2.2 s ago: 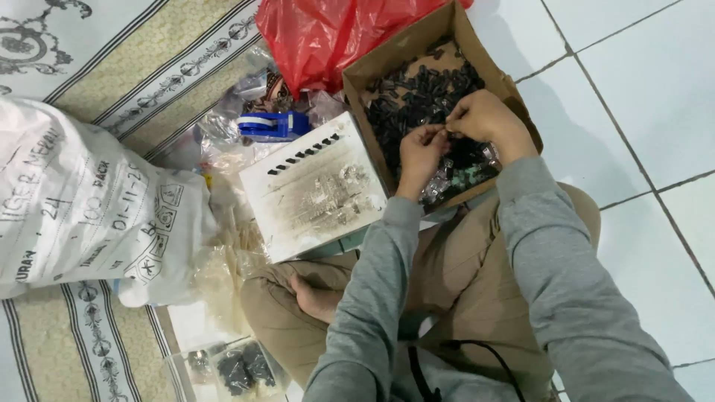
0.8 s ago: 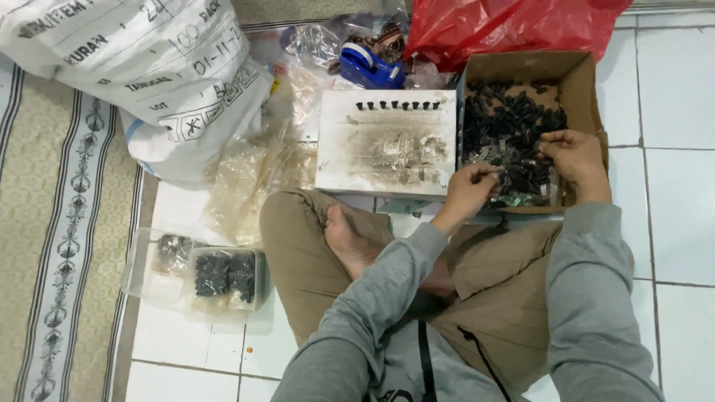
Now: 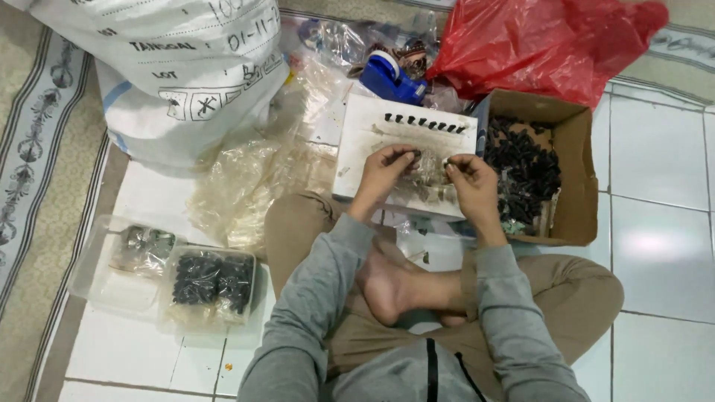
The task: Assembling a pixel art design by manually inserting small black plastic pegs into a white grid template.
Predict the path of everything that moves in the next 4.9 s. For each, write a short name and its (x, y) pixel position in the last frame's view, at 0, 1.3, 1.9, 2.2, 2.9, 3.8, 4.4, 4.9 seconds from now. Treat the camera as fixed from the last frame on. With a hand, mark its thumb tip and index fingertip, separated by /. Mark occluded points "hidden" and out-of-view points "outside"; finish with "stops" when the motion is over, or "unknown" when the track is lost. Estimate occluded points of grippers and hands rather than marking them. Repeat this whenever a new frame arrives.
small black plastic peg: (417, 154) (398, 136) (381, 116) (379, 118) (385, 122) stops
small shiny metal clip: (446, 163) (404, 136) hidden hidden hidden hidden hidden hidden
left hand: (415, 154)/(417, 148) (396, 139)/(399, 131) (379, 140)/(368, 118) (378, 140)/(368, 119) (403, 132)/(392, 148) (532, 182)/(539, 174) (517, 177)/(520, 176) (512, 168)/(506, 166)
right hand: (451, 166)/(452, 160) (400, 140)/(402, 132) (386, 118)/(384, 111) (385, 119)/(382, 113) (455, 116)/(464, 108) (544, 199)/(537, 190) (555, 185)/(549, 182) (552, 184)/(548, 181)

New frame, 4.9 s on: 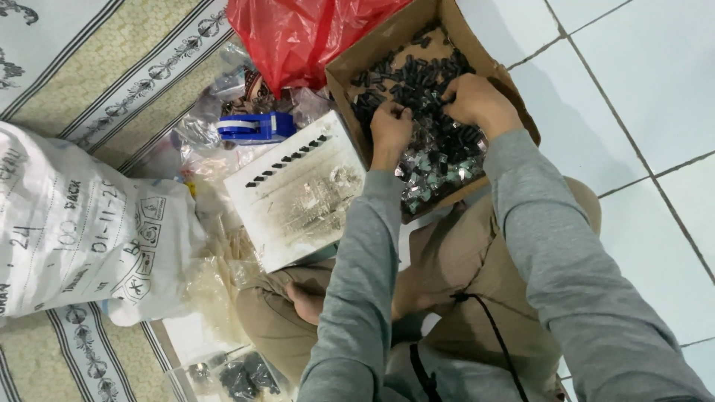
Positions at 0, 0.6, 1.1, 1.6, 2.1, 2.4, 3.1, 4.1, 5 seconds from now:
left hand: (408, 110)/(404, 110) (396, 131)/(395, 125) (390, 118)/(391, 112) (391, 126)/(391, 120) (392, 130)/(390, 121) (392, 127)/(388, 118) (381, 113)/(380, 106) (392, 113)/(391, 104) (335, 235)/(338, 228)
right hand: (444, 108)/(446, 100) (429, 122)/(428, 129) (434, 119)/(431, 124) (419, 113)/(422, 125) (430, 111)/(433, 121) (413, 112)/(413, 118) (412, 124)/(416, 136) (423, 120)/(416, 127) (352, 219)/(348, 218)

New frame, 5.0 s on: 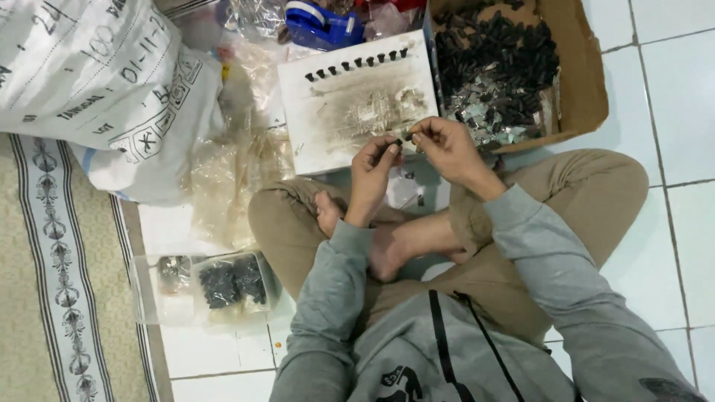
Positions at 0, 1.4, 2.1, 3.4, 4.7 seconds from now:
small black plastic peg: (398, 142) (404, 152) (409, 138) (288, 81) (299, 81)
left hand: (393, 145)/(396, 140) (406, 152)/(410, 145) (405, 141)/(406, 133) (286, 108)/(271, 90) (344, 103)/(335, 129)
right hand: (416, 134)/(412, 132) (419, 146)/(415, 146) (416, 137)/(414, 130) (293, 78)/(290, 74) (529, 90)/(538, 79)

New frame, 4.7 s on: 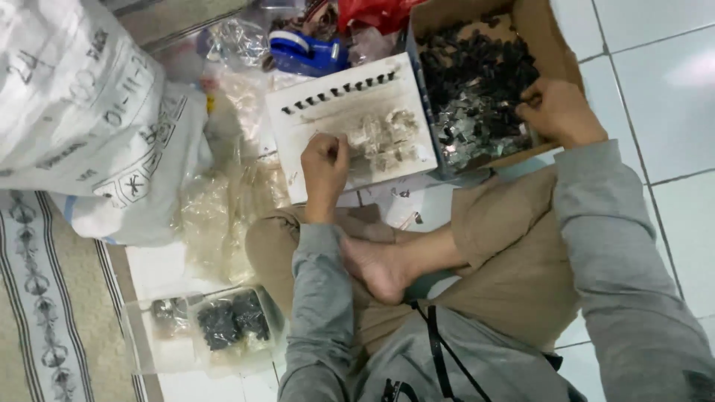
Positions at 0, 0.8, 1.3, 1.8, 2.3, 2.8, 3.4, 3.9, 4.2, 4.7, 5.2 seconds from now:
small black plastic peg: hidden hidden hidden hidden (468, 92) (416, 143) (415, 144) (416, 149) (416, 148) (413, 128) (404, 93)
small shiny metal clip: hidden hidden hidden hidden hidden (476, 91) (422, 141) (422, 149) (421, 149) (417, 127) hidden
left hand: (341, 135)/(334, 161) (455, 138)/(460, 141) (443, 126)/(452, 118) (462, 109)/(460, 105) (475, 95)/(477, 92) (412, 145)/(420, 141) (408, 149)/(409, 140) (409, 150)/(413, 141) (409, 151)/(413, 140) (408, 134)/(409, 124) (414, 121)/(398, 98)
right hand: (518, 107)/(524, 95) (509, 92)/(508, 84) (484, 98)/(481, 91) (478, 93)/(480, 104) (487, 78)/(486, 80) (482, 91)/(477, 91) (425, 140)/(421, 140) (424, 151)/(423, 149) (427, 147)/(421, 148) (417, 134)/(412, 127) (411, 94)/(406, 91)

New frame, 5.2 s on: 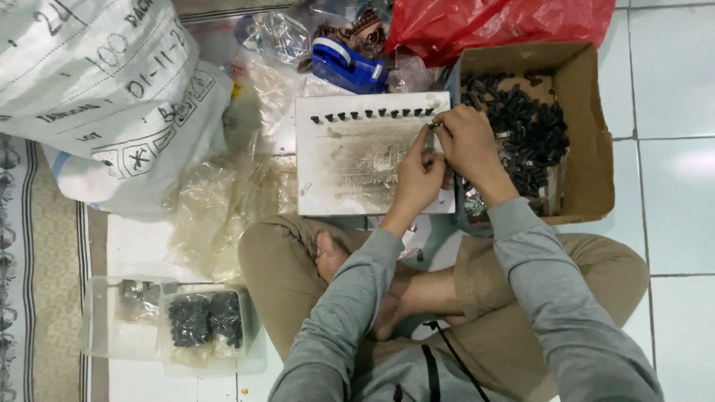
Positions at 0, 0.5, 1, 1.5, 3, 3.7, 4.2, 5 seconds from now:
small shiny metal clip: hidden hidden hidden hidden (515, 146) (509, 134) (472, 149) (441, 168)
left hand: (438, 156)/(426, 129) (437, 159)/(425, 129) (438, 161)/(423, 131) (483, 189)/(465, 207) (501, 153)/(506, 151) (521, 154)/(506, 146) (428, 175)/(434, 171) (427, 173)/(432, 166)
right hand: (439, 128)/(436, 123) (436, 131)/(433, 122) (436, 131)/(435, 121) (542, 139)/(553, 130) (524, 150)/(525, 160) (523, 137)/(516, 144) (480, 154)/(475, 148) (446, 167)/(443, 165)

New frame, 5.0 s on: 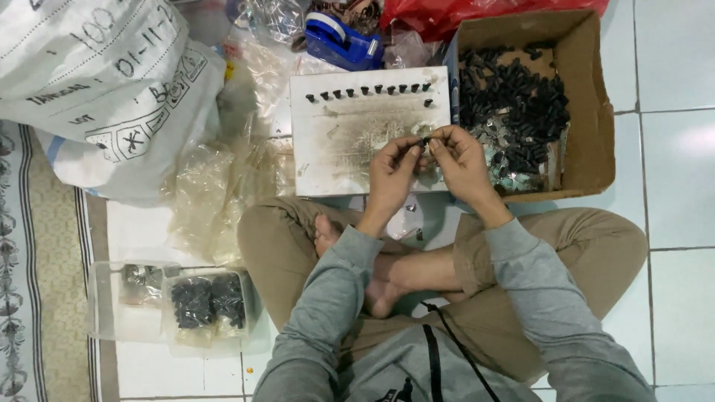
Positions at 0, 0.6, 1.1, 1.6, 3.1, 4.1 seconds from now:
small black plastic peg: (421, 143) (421, 147) (424, 151) (424, 141) (414, 102) (421, 105)
left hand: (413, 147)/(418, 140) (412, 149)/(417, 140) (421, 154)/(427, 147) (416, 145)/(420, 135) (420, 135)/(407, 106) (511, 162)/(515, 148)
right hand: (433, 141)/(429, 138) (429, 146)/(423, 150) (432, 150)/(425, 155) (446, 137)/(437, 133) (418, 107)/(416, 96) (546, 138)/(546, 128)

